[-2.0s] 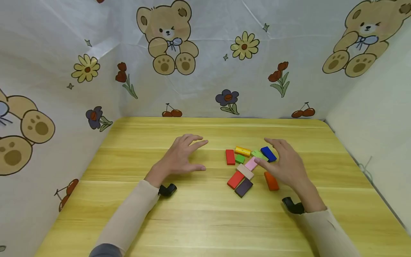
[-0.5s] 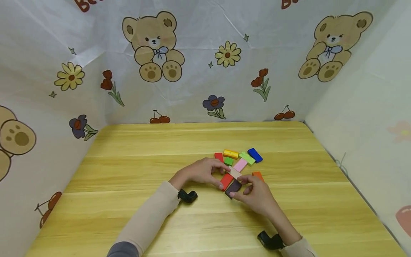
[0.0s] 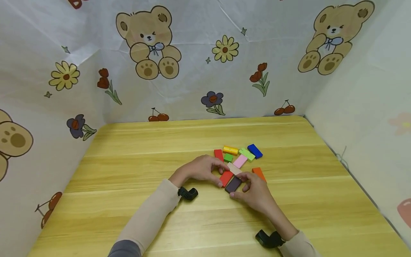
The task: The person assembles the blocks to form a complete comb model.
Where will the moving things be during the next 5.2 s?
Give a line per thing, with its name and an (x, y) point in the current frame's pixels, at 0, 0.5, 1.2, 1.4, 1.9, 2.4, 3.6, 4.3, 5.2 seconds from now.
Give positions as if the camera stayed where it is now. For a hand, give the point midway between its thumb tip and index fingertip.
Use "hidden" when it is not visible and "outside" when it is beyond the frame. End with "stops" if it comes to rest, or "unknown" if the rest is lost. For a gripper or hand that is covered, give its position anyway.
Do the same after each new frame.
red rectangular block: (226, 178) (224, 179) (224, 180) (222, 180) (219, 171) (197, 155) (181, 142) (181, 146) (183, 147)
dark purple block: (233, 185) (233, 185) (233, 186) (233, 187) (232, 187) (221, 183) (182, 162) stops
left hand: (229, 180) (226, 182) (225, 182) (225, 181) (221, 172) (200, 156) (183, 143) (183, 147) (185, 149)
right hand: (236, 187) (236, 188) (236, 189) (237, 190) (236, 190) (225, 187) (184, 163) (187, 163) (188, 162)

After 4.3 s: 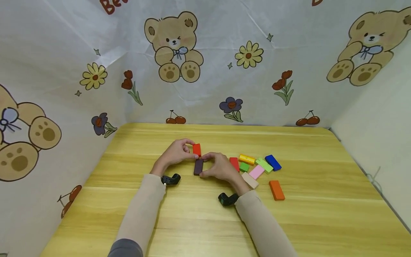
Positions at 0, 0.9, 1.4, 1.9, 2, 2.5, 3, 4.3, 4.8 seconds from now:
left hand: (199, 152) (200, 153) (200, 152) (197, 151) (198, 153) (200, 156) (200, 159) (200, 163) (200, 163)
right hand: (202, 168) (203, 167) (203, 167) (202, 165) (203, 166) (207, 164) (226, 163) (236, 165) (234, 165)

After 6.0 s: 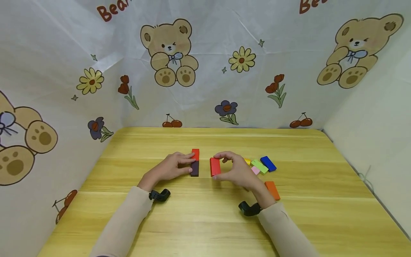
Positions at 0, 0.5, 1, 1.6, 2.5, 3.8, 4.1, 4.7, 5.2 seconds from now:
red rectangular block: (215, 167) (202, 175) (196, 180) stops
right hand: (215, 169) (201, 177) (196, 183) (194, 185) (197, 179) (241, 159) (244, 164) (245, 168) (245, 169)

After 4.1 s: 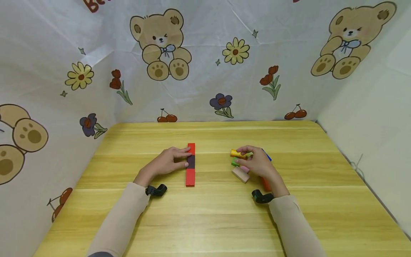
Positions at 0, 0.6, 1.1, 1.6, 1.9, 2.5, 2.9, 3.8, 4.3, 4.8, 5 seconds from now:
small green block: (235, 163) (236, 162) (236, 162) (235, 162) (235, 161) (230, 157) (229, 151) (211, 157) (198, 169) (191, 183) (189, 187)
right hand: (239, 157) (240, 162) (240, 162) (239, 163) (239, 161) (235, 158) (235, 154) (215, 160) (202, 172) (195, 185) (193, 189)

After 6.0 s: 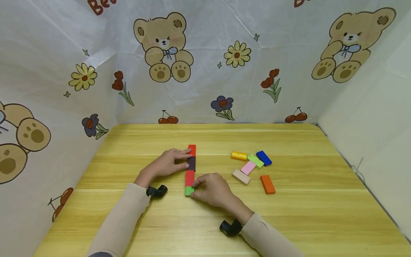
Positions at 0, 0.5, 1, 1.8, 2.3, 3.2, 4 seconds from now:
right hand: (193, 193) (194, 194) (194, 189) (224, 175) (251, 163) (276, 175) (273, 185)

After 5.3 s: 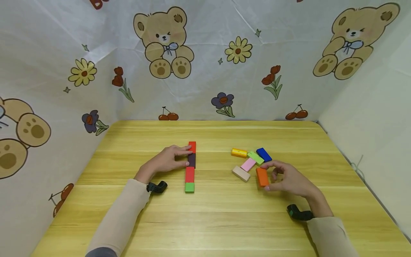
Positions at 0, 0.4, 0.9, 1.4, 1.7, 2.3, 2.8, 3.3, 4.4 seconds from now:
orange rectangular block: (263, 178) (251, 172) (233, 169) (217, 174) (211, 176) (199, 185) (191, 191) (190, 199) (189, 202)
right hand: (266, 179) (255, 175) (236, 172) (219, 177) (212, 179) (200, 187) (193, 195) (192, 201) (191, 204)

